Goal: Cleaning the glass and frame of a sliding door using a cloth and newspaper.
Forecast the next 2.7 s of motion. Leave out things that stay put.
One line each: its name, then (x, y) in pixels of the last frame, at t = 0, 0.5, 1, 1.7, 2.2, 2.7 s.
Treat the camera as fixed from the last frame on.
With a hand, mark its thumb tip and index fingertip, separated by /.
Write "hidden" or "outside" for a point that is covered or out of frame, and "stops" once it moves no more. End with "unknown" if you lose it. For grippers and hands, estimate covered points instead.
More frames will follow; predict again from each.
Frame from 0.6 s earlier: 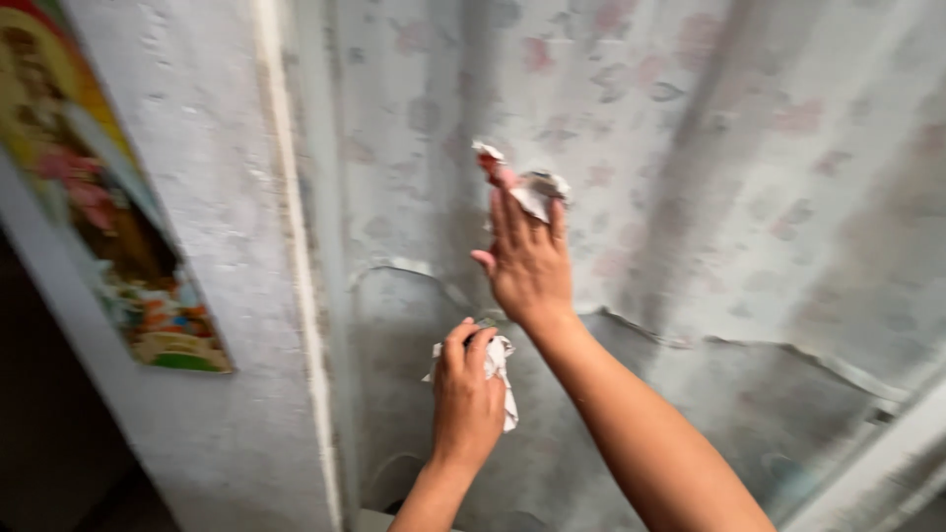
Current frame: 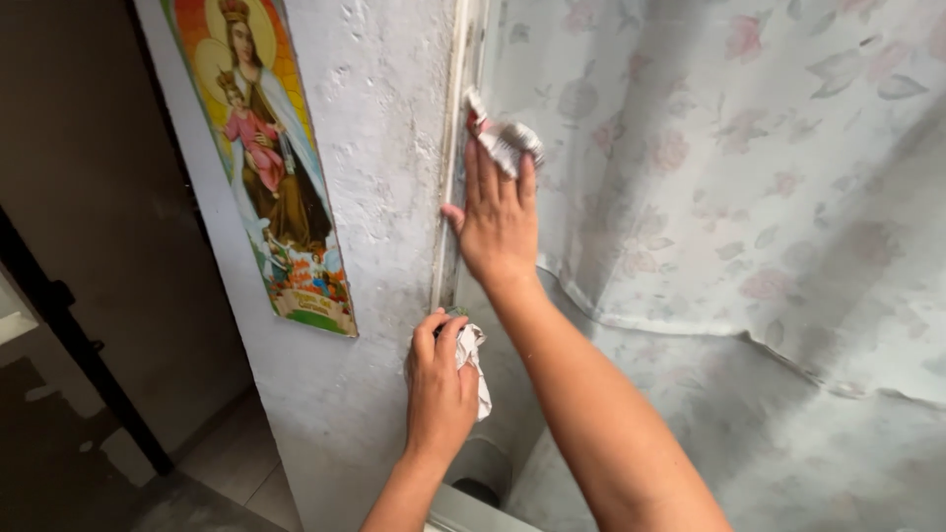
crumpled newspaper wad with red print: (503, 140) (656, 239) outside outside (638, 271) (475, 242)
white crumpled bundle with a greenish item: (461, 355) (569, 384) (828, 490) (765, 505) (572, 420) (457, 411)
left hand: (462, 363)/(459, 319) (574, 393)/(580, 347) (834, 513)/(854, 469) (775, 529)/(789, 482) (578, 437)/(585, 392) (457, 418)/(457, 376)
right hand: (438, 211)/(476, 141) (595, 301)/(628, 240) outside outside (570, 319)/(614, 271) (428, 294)/(451, 246)

